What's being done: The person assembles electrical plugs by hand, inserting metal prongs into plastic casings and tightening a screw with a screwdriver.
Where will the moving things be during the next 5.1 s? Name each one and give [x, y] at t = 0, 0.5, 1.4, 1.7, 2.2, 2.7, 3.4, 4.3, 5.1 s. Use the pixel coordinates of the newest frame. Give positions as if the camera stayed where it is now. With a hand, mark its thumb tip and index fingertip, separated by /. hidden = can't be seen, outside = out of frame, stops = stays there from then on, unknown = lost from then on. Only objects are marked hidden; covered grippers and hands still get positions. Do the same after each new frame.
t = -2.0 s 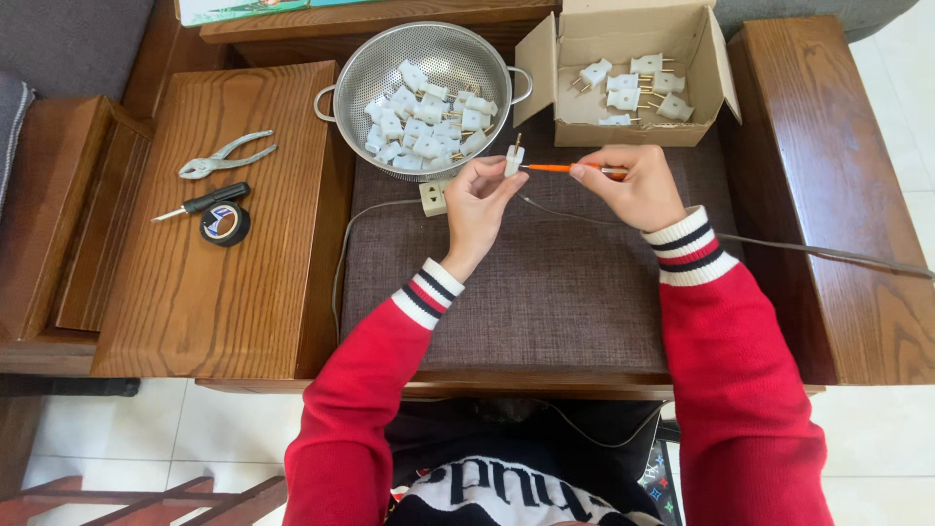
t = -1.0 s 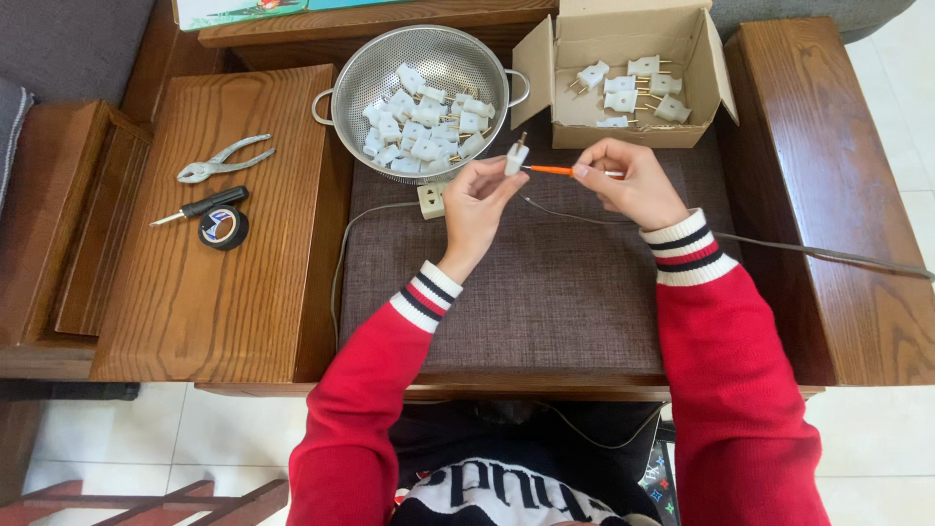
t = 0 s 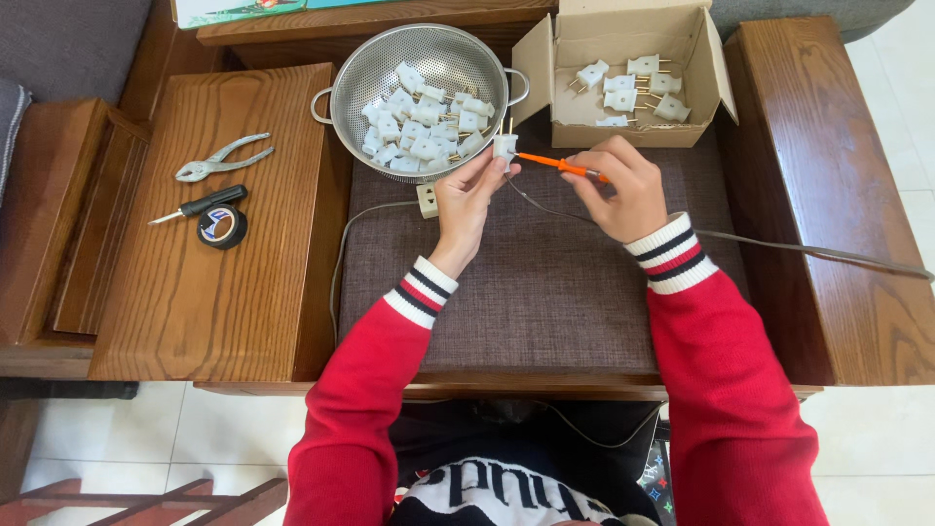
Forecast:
white plug with cord: [504, 148] [505, 149] [510, 152] [510, 151] [507, 150] [507, 149] [510, 155] [523, 165] [524, 167]
left hand: [504, 159]/[499, 141] [504, 161]/[501, 146] [510, 169]/[505, 153] [510, 168]/[503, 151] [509, 168]/[503, 150] [508, 166]/[503, 150] [510, 165]/[504, 146] [519, 171]/[518, 152] [522, 172]/[520, 153]

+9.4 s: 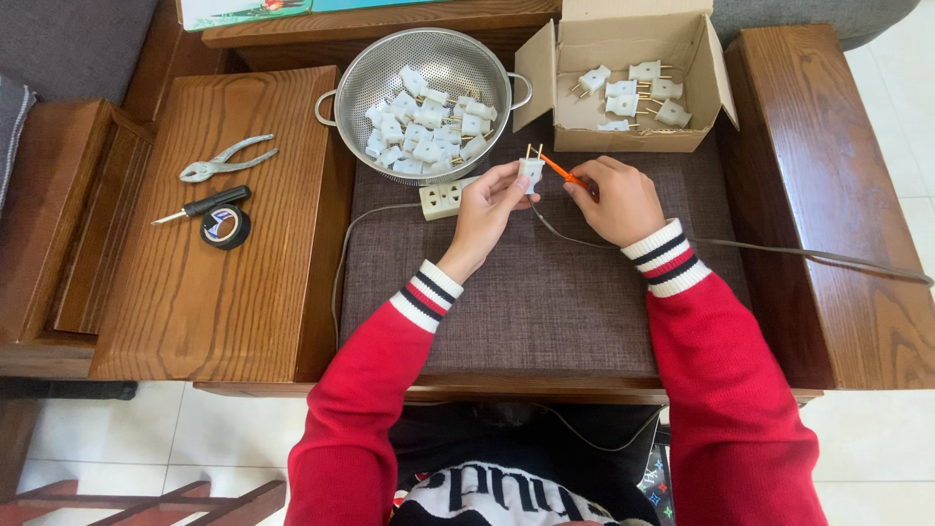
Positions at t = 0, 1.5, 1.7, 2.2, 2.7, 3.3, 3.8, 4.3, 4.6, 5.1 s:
white plug with cord: [530, 172] [524, 166] [505, 154] [504, 154] [510, 155] [511, 156] [519, 162] stops
orange screwdriver: [570, 177] [569, 177] [570, 147] [564, 171] [563, 169] [565, 172] [572, 170] stops
left hand: [526, 178]/[526, 159] [520, 176]/[520, 155] [503, 162]/[504, 143] [497, 161]/[504, 147] [508, 166]/[508, 152] [512, 170]/[506, 155] [519, 176]/[512, 158] stops
right hand: [572, 187]/[574, 176] [572, 186]/[573, 177] [579, 162]/[576, 153] [569, 175]/[563, 164] [574, 168]/[567, 165] [567, 176]/[569, 170] [576, 171]/[576, 163] [581, 172]/[578, 172] stops

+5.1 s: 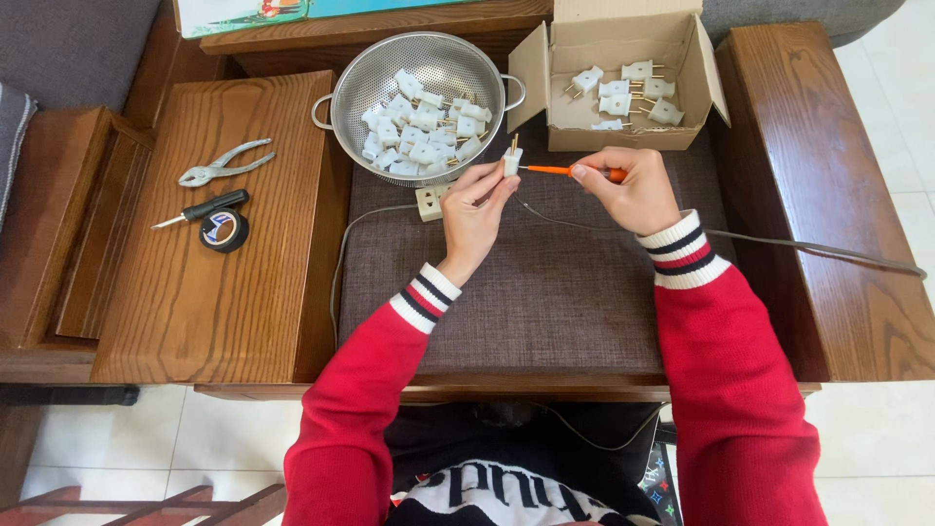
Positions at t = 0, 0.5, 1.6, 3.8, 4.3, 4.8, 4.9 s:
white plug with cord: [511, 161] [512, 162] [503, 161] [498, 205] [498, 205] [499, 198] [499, 196]
orange screwdriver: [573, 171] [574, 172] [576, 163] [558, 184] stops
left hand: [514, 176]/[505, 157] [516, 178]/[507, 157] [503, 172]/[486, 134] unknown
right hand: [578, 173]/[572, 170] [581, 172]/[574, 171] [583, 166]/[582, 160] [617, 493]/[637, 484] [683, 511]/[666, 500] [569, 265]/[550, 255] [539, 203]/[528, 183]

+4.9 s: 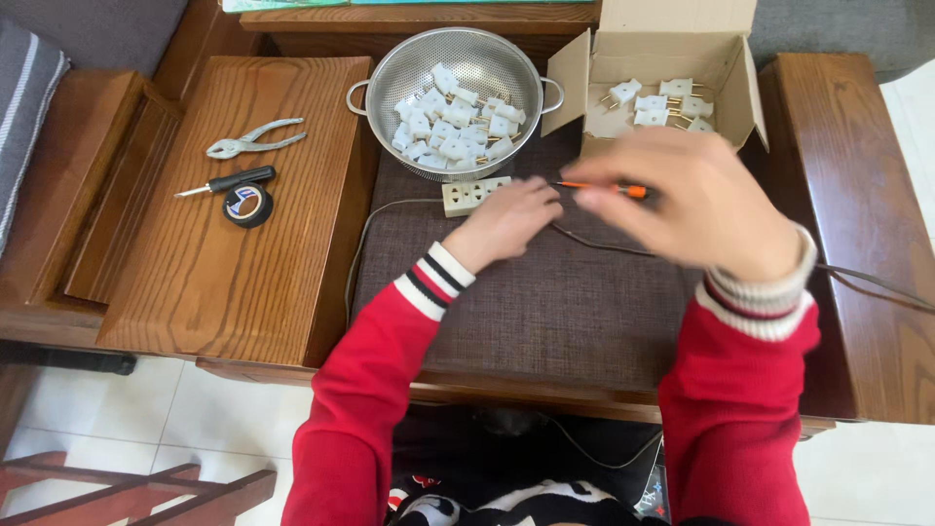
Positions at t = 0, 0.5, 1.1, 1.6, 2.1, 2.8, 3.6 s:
white plug with cord: [536, 197] [541, 180] [538, 166] [519, 183] [514, 189] [523, 181] [517, 190]
cream power strip: [473, 194] [473, 194] [497, 190] [487, 196] [486, 201] stops
left hand: [527, 235]/[554, 219] [537, 180]/[542, 162] [499, 214]/[505, 181] [489, 224]/[504, 183] [472, 221]/[480, 195] stops
right hand: [581, 206]/[570, 185] [546, 208]/[540, 172] [546, 171]/[547, 154] [529, 183]/[535, 176] [527, 194]/[536, 186] [537, 182]/[543, 174] [525, 196]/[526, 177]

